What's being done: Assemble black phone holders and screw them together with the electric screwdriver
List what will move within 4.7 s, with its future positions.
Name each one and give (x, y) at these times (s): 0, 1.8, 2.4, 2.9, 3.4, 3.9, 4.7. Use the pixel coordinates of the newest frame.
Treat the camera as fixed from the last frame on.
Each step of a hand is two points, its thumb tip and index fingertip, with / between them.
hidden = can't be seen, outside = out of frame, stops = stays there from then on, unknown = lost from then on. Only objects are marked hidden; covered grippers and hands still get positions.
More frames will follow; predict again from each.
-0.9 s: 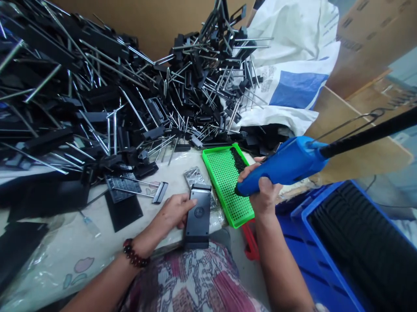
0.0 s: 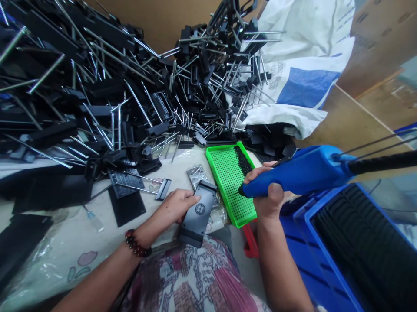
blue electric screwdriver: (300, 173) (250, 172) (304, 168) (302, 174) (321, 179) (304, 177) (339, 181)
black phone holder: (199, 213) (197, 219) (204, 202) (201, 196) stops
left hand: (201, 197)/(192, 207) (199, 198)/(192, 208) (202, 193)/(198, 193) (199, 190)/(195, 190) (198, 188)/(194, 187) (198, 188)/(194, 188) (203, 197)/(197, 192)
right hand: (271, 182)/(267, 166) (216, 199)/(201, 169) (276, 182)/(269, 158) (275, 185)/(272, 167) (289, 187)/(282, 166) (277, 185)/(275, 166) (298, 190)/(290, 166)

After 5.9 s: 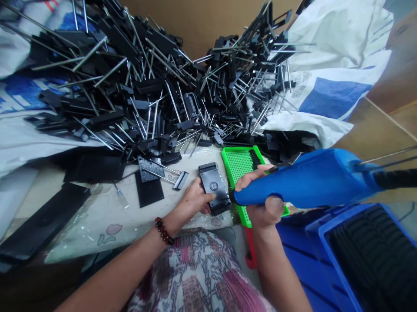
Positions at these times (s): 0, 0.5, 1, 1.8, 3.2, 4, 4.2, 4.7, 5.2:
blue electric screwdriver: (305, 181) (293, 192) (273, 192) (372, 179) (334, 183) (318, 189) (293, 187) (275, 189) (258, 203)
black phone holder: (214, 189) (214, 188) (214, 188) (198, 190) (215, 187) (214, 186) stops
left hand: (219, 194)/(211, 184) (220, 193)/(212, 183) (220, 192)/(211, 184) (201, 195)/(202, 176) (217, 189)/(209, 188) (215, 188)/(210, 188) (214, 188)/(207, 189) stops
right hand: (272, 197)/(261, 169) (265, 212)/(246, 175) (251, 215)/(234, 179) (323, 195)/(309, 162) (297, 190)/(293, 174) (277, 209)/(260, 170) (260, 207)/(247, 170) (248, 205)/(241, 172) (230, 231)/(214, 204)

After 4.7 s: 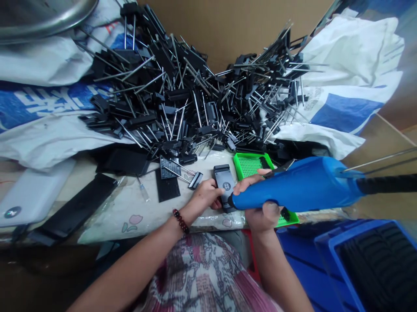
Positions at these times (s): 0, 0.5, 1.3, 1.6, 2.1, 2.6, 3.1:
blue electric screwdriver: (296, 186) (285, 197) (293, 172) (293, 177) (287, 185) (341, 144) (300, 150)
black phone holder: (225, 187) (224, 185) (224, 182) (224, 183) (225, 181) (213, 178) (150, 172)
left hand: (226, 190)/(220, 189) (224, 192)/(221, 190) (224, 184)/(221, 185) (226, 184)/(223, 185) (225, 186)/(221, 186) (212, 178)/(207, 179) (144, 180)/(147, 174)
right hand: (269, 201)/(260, 174) (255, 221)/(234, 201) (271, 191)/(252, 167) (268, 193)/(255, 167) (258, 203)/(242, 179) (314, 161)/(297, 140) unknown

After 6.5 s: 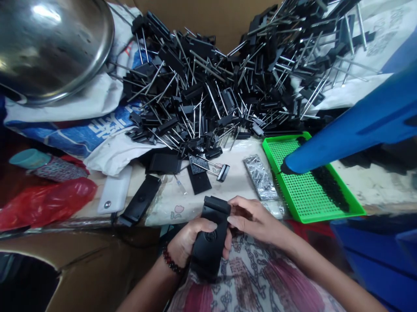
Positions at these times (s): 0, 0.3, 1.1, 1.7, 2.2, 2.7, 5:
blue electric screwdriver: (358, 124) (358, 124) (358, 124) (358, 124) (358, 124) (358, 124) (368, 93)
black phone holder: (210, 237) (212, 236) (217, 206) (206, 196) (208, 195) (221, 235) (228, 212)
left hand: (214, 225)/(230, 244) (214, 222)/(230, 242) (224, 215)/(223, 197) (200, 179)/(212, 175) (206, 177)/(215, 174) (202, 223)/(218, 220) (233, 201)/(233, 188)
right hand: (227, 218)/(227, 216) (227, 217)/(227, 213) (248, 196)/(243, 189) (215, 220)/(216, 235) (216, 214)/(224, 239) (248, 239)/(259, 236) outside/(344, 95)

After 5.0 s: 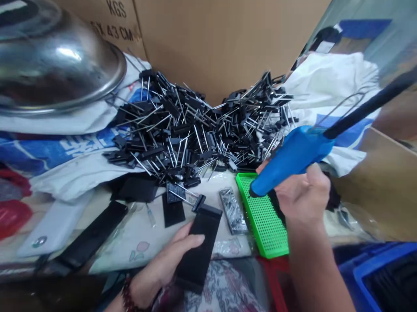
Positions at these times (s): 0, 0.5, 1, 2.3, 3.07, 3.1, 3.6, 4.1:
blue electric screwdriver: (290, 159) (300, 162) (300, 167) (289, 185) (284, 182) (284, 183) (294, 169) (274, 175)
black phone holder: (199, 248) hidden hidden (224, 224) (223, 224) (223, 224) (222, 226) hidden
right hand: (311, 160)/(277, 158) (317, 167)/(287, 161) (320, 173)/(288, 164) (273, 196)/(262, 175) (270, 197)/(252, 188) (269, 199)/(252, 187) (277, 188)/(262, 167) (262, 192)/(247, 175)

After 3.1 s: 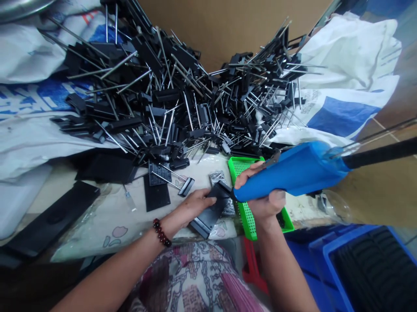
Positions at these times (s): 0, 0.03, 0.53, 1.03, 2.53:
blue electric screwdriver: (293, 172) (293, 173) (314, 156) (281, 162) (330, 164)
right hand: (273, 189)/(249, 175) (273, 190)/(249, 174) (286, 179)/(265, 152) (265, 182)/(245, 160) (305, 185)/(274, 158)

